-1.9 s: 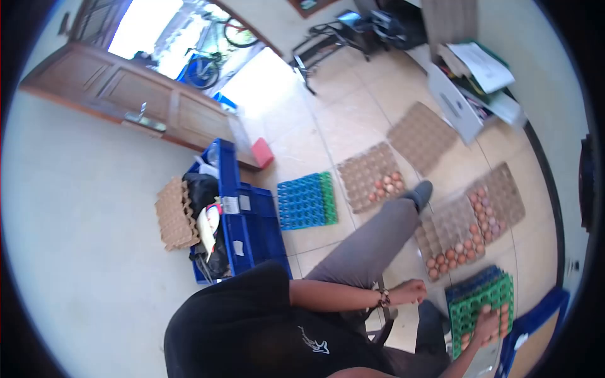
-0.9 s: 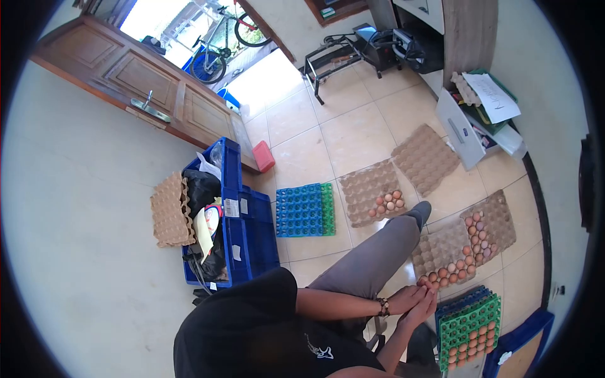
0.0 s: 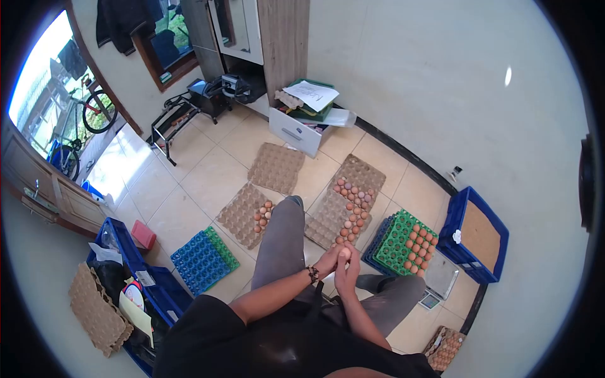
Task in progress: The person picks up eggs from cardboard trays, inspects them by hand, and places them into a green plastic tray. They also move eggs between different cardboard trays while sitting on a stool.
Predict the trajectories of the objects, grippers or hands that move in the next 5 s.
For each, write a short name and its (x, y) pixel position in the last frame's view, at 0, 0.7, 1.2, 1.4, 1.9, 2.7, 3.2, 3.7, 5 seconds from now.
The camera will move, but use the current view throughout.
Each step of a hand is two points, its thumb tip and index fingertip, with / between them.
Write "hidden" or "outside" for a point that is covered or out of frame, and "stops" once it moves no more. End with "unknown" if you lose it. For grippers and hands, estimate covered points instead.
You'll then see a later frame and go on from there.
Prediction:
brown egg: (345, 253) (347, 250) (357, 249) (373, 248) (349, 237) (344, 213) stops
brown egg: (409, 244) (409, 244) (409, 244) (409, 244) (409, 244) (409, 244) (408, 243) (357, 251) (338, 250)
left hand: (343, 243)/(351, 248) (342, 242)/(352, 247) (344, 247)/(348, 250) (346, 250)/(348, 254) (345, 244)/(348, 247) (343, 241)/(346, 242) (347, 244)/(349, 247) (354, 239)/(361, 253) (337, 242)/(346, 251)
right hand: (346, 250)/(348, 245) (355, 252)/(354, 243) (355, 249)/(360, 241) (371, 242)/(374, 241) (353, 231)/(351, 231) (370, 209)/(374, 205) (410, 233)/(418, 236) (363, 252)/(365, 243) (341, 249)/(341, 243)

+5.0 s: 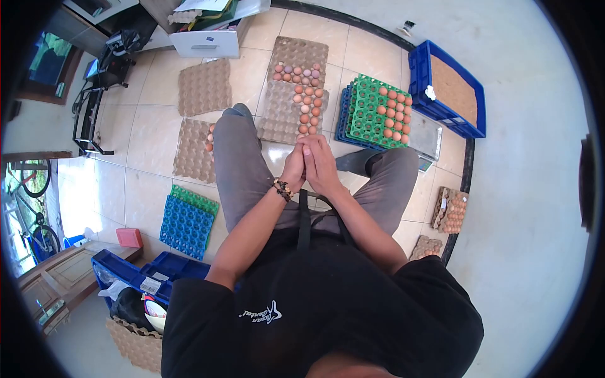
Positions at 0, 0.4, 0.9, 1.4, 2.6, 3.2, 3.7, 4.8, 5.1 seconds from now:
brown egg: (305, 147) (318, 127) (304, 112) (294, 107) stops
brown egg: (381, 110) (381, 110) (381, 110) (381, 110) (365, 118) (299, 142) (190, 150) (211, 160) (206, 158)
left hand: (300, 138)/(315, 144) (317, 142)/(319, 148) (312, 139)/(315, 141) (310, 136)/(313, 138) (324, 131)/(334, 139) (288, 129)/(303, 126) (179, 145)/(182, 143) (215, 156)/(210, 156) (210, 157)/(206, 155)
right hand: (308, 149)/(304, 141) (324, 116)/(311, 116) (302, 111)/(303, 106) (294, 108)/(292, 104) (365, 123)/(368, 108) (290, 141)/(290, 130) (279, 121)/(278, 120) (339, 126)/(339, 128) (377, 101)/(381, 100)

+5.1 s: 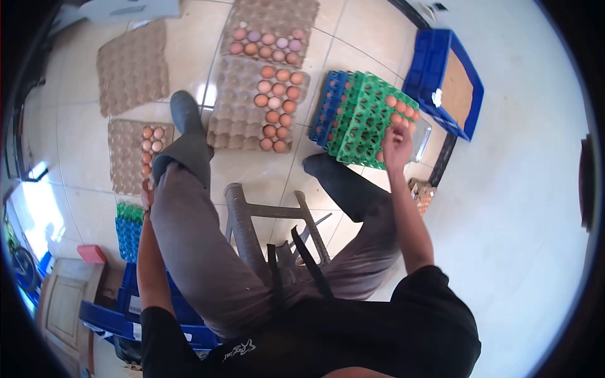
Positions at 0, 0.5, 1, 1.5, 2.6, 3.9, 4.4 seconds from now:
brown egg: (390, 101) (392, 101) (295, 254) (134, 253) (149, 188) hidden hidden
brown egg: (401, 107) (401, 107) (401, 107) (401, 107) (401, 107) (321, 229) (275, 259)
left hand: (152, 175)/(147, 170) (166, 196)/(164, 189) (269, 305)/(274, 277) (124, 258)/(126, 258) (148, 180)/(148, 177) (361, 278)/(366, 255) (284, 290)/(296, 292)
right hand: (387, 130)/(391, 126) (395, 110)/(397, 96) (306, 281)/(316, 263) (223, 302)/(212, 295) (339, 169)/(340, 163) (359, 294)/(378, 284) (297, 322)/(299, 305)

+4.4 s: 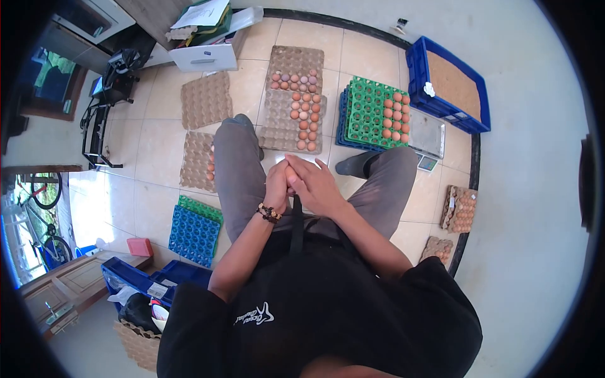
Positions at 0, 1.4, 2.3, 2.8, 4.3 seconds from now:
brown egg: (292, 176) (308, 79) (304, 72) stops
brown egg: (397, 96) (397, 96) (391, 91) (393, 95) (301, 173)
left hand: (286, 157)/(297, 164) (284, 144)/(288, 144) (295, 145)/(299, 147) (302, 146)/(306, 148) (287, 148)/(303, 145)
right hand: (293, 181)/(292, 156) (304, 75)/(302, 77) (382, 83)/(384, 80) (397, 88)/(400, 97) (304, 185)/(302, 161)

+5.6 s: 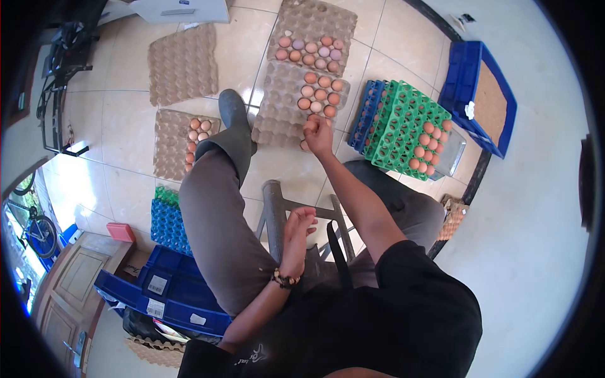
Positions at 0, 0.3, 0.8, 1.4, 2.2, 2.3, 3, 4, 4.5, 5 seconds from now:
brown egg: (311, 124) (302, 117) stops
brown egg: (446, 126) (446, 126) (449, 131) (453, 141) (334, 261) (327, 241) (328, 184) (297, 130) stops
brown egg: (428, 128) (428, 128) (428, 128) (428, 128) (428, 128) (428, 128) (428, 128) (428, 128) (428, 128) (415, 190)
left hand: (309, 217)/(314, 211) (311, 214)/(315, 209) (321, 216)/(324, 213) (336, 218)/(339, 213) (336, 256)/(347, 257) (322, 243)/(340, 250) (328, 227)/(338, 230) (323, 215)/(328, 215) (328, 215)/(331, 215) (340, 229)/(347, 226)
right hand: (308, 128)/(312, 122) (299, 122)/(300, 118) (446, 111)/(451, 111) (461, 151)/(462, 142) (347, 270)/(335, 240) (349, 262)/(334, 241) (334, 182)/(323, 179) (345, 123)/(347, 120) (429, 130)/(433, 134) (429, 204)/(424, 202)

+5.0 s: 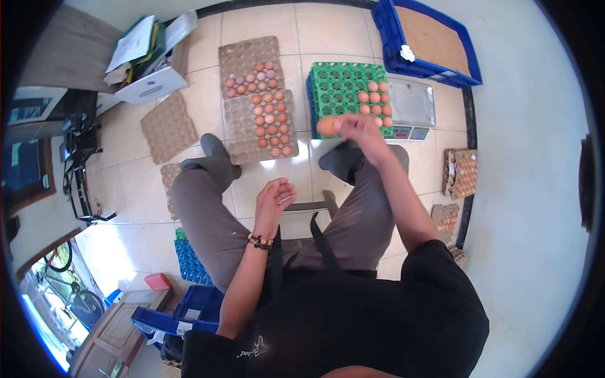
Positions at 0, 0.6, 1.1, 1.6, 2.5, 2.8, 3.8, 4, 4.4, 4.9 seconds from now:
brown egg: (328, 126) (270, 214) (275, 204) (275, 159) (264, 154) stops
brown egg: (363, 97) (363, 97) (363, 97) (363, 97) (363, 97) (362, 98) (262, 216) (260, 219) (262, 208) (270, 148)
left hand: (274, 182)/(287, 182) (260, 202)/(277, 201) (263, 197)/(281, 194) (278, 191)/(281, 186) (276, 182)/(283, 179) (280, 186)/(285, 184) (250, 199)/(264, 205) (251, 198)/(263, 194) (246, 194)/(263, 187) (263, 187)/(272, 194)
right hand: (335, 126)/(337, 129) (264, 226)/(258, 205) (263, 214)/(262, 204) (271, 148)/(267, 153) (278, 124)/(279, 119) (356, 94)/(363, 88) (264, 248)/(259, 229) (249, 238)/(245, 208) (252, 225)/(240, 215) (270, 143)/(262, 141)

